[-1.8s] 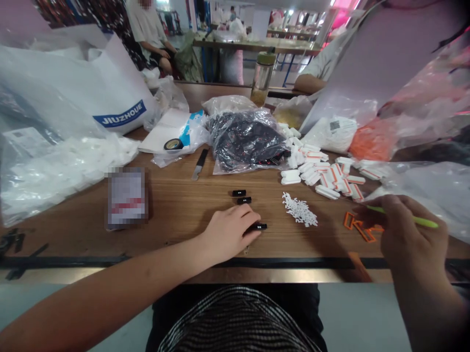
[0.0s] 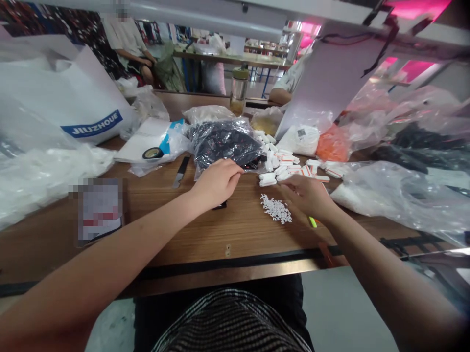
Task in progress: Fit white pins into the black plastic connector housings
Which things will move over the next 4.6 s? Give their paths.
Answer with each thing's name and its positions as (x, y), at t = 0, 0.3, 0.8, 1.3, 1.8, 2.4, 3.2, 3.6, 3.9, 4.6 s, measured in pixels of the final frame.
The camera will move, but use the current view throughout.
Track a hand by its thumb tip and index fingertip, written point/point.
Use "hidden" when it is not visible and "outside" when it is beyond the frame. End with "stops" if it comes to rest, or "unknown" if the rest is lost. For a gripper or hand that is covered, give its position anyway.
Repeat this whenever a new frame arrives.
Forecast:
black connector housing: (221, 199) (221, 199) (221, 199) (221, 199) (221, 199) (221, 199) (212, 190) stops
black connector housing: (221, 205) (221, 205) (221, 205) (221, 205) (221, 205) (221, 205) (211, 196) (210, 196) (212, 199) (213, 201)
left hand: (238, 175)/(243, 177) (205, 178)/(210, 178) (235, 163)/(232, 158) (216, 132)/(217, 132) (219, 159)/(213, 156) (227, 211)/(227, 184) (215, 202)/(212, 180) (212, 203)/(206, 193) (212, 203)/(208, 198) (214, 203)/(218, 199)
right hand: (282, 186)/(277, 188) (250, 160)/(245, 158) (242, 169)/(240, 168) (239, 171)/(240, 175) (242, 172)/(242, 176) (245, 167)/(242, 163) (244, 212)/(237, 206) (242, 215)/(236, 208) (243, 215)/(244, 211) (243, 216)/(234, 205)

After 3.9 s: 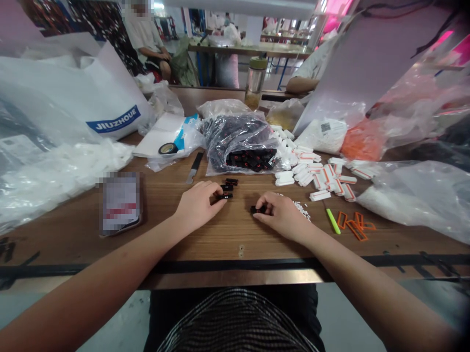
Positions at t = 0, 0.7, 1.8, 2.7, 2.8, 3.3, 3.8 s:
black connector housing: (258, 209) (255, 210) (254, 212) (249, 208) (250, 210) (249, 213) (251, 219)
left hand: (224, 201)/(220, 196) (227, 201)/(231, 197) (244, 221)/(248, 204) (249, 217)/(248, 208) (247, 219)/(249, 210) (245, 218)/(246, 213) (249, 225)/(249, 219)
right hand: (257, 215)/(258, 211) (257, 217)/(248, 204) (258, 218)/(249, 208) (256, 213)/(252, 212) (253, 216)/(249, 210) (254, 217)/(247, 211) (308, 206)/(304, 208)

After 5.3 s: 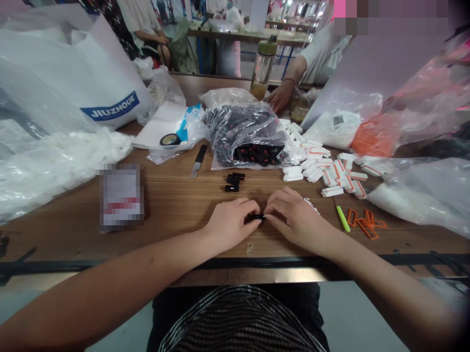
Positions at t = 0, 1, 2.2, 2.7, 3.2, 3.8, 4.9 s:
right hand: (267, 213)/(267, 218) (273, 219)/(263, 219) (315, 198)/(313, 203) (314, 199)/(311, 202) (310, 196)/(309, 202) (302, 196)/(304, 200) (270, 219)/(262, 217)

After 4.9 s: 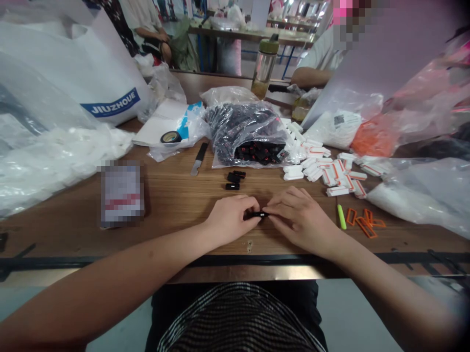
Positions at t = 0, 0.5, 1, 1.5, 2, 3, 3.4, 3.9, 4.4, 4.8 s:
black connector housing: hidden hidden hidden (282, 194) (271, 219) (279, 236) (276, 226) (266, 229) (259, 230) (260, 228)
left hand: (258, 219)/(256, 216) (256, 219)/(255, 216) (254, 215)/(254, 211) (254, 212)/(256, 207) (256, 218)/(257, 213) (269, 245)/(264, 242) (271, 244)/(272, 225) (261, 233)/(263, 232) (256, 234)/(257, 231) (256, 232)/(257, 230)
right hand: (271, 217)/(262, 215) (262, 224)/(265, 226) (281, 163)/(279, 162) (286, 198)/(291, 203) (286, 228)/(285, 218) (280, 245)/(276, 242) (280, 234)/(271, 220) (278, 233)/(271, 229) (323, 215)/(322, 219) (330, 209)/(325, 209)

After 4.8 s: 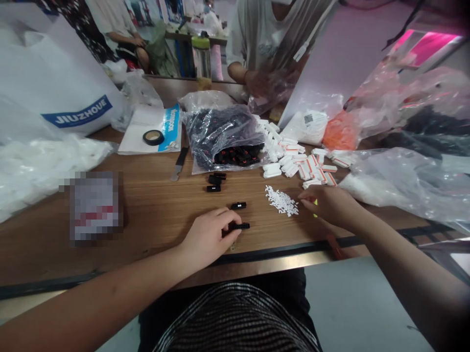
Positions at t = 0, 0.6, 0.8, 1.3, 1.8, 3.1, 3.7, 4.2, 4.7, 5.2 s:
right hand: (306, 201)/(302, 202) (301, 199)/(304, 206) (300, 201)/(300, 206) (300, 199)/(302, 204) (280, 205)/(282, 209) (248, 231)/(242, 230) (276, 185)/(277, 192) (276, 184)/(278, 191) (274, 187)/(276, 190) (247, 226)/(246, 228)

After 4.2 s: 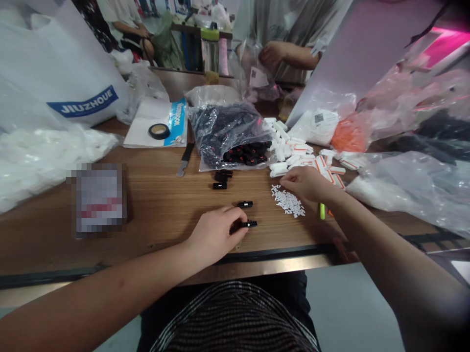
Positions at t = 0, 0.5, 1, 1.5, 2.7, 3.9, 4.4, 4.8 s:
green-handled pick tool: (322, 209) (322, 209) (322, 209) (322, 209) (320, 209) (297, 217) (298, 217) (297, 221)
right hand: (283, 184)/(285, 191) (281, 187)/(283, 190) (255, 225)/(254, 228) (255, 227)/(251, 229) (326, 204)/(317, 206) (274, 199)/(273, 221) (276, 201)/(274, 222) (275, 203)/(273, 226)

